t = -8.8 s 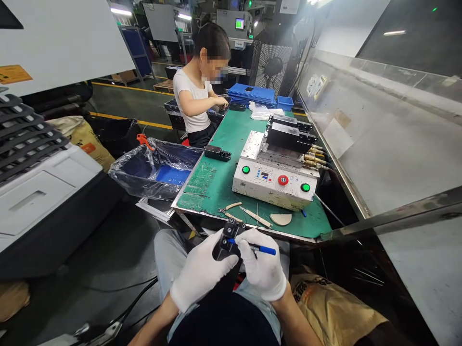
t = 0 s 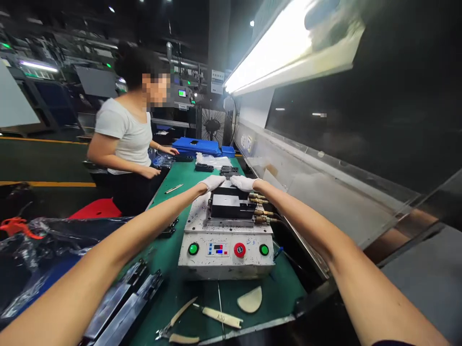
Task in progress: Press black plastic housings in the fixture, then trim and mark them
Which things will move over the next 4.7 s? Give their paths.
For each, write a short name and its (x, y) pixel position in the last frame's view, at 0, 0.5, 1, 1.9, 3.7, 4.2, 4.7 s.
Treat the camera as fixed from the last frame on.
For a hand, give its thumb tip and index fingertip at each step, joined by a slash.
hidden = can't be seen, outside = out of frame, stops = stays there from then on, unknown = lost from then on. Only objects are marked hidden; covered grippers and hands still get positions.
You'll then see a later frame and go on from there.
thin metal rod: (220, 306) (220, 306) (220, 306) (220, 306) outside (249, 334) (271, 306)

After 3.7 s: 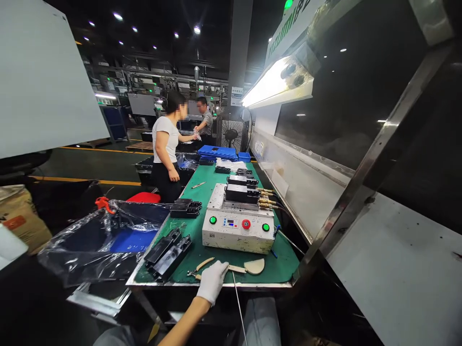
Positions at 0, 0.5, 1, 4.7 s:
thin metal rod: (238, 303) (250, 281) (265, 256) (266, 221)

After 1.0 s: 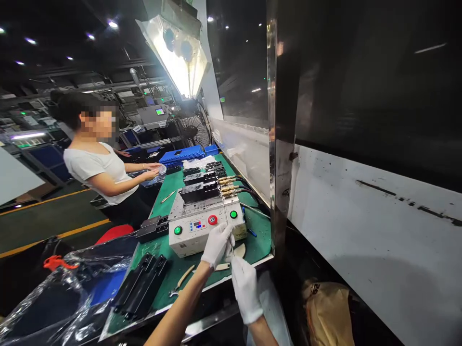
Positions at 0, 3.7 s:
thin metal rod: (231, 244) (222, 210)
left hand: (234, 224)/(232, 233) (236, 327)/outside

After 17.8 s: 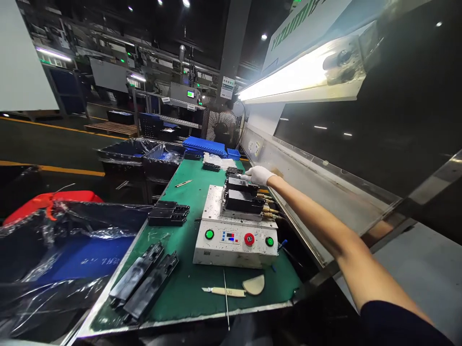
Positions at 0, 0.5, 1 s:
cream-handled cutters: hidden (191, 339) (189, 289)
right hand: (239, 177)/(249, 182) (195, 308)/(188, 331) (177, 311)/(190, 285)

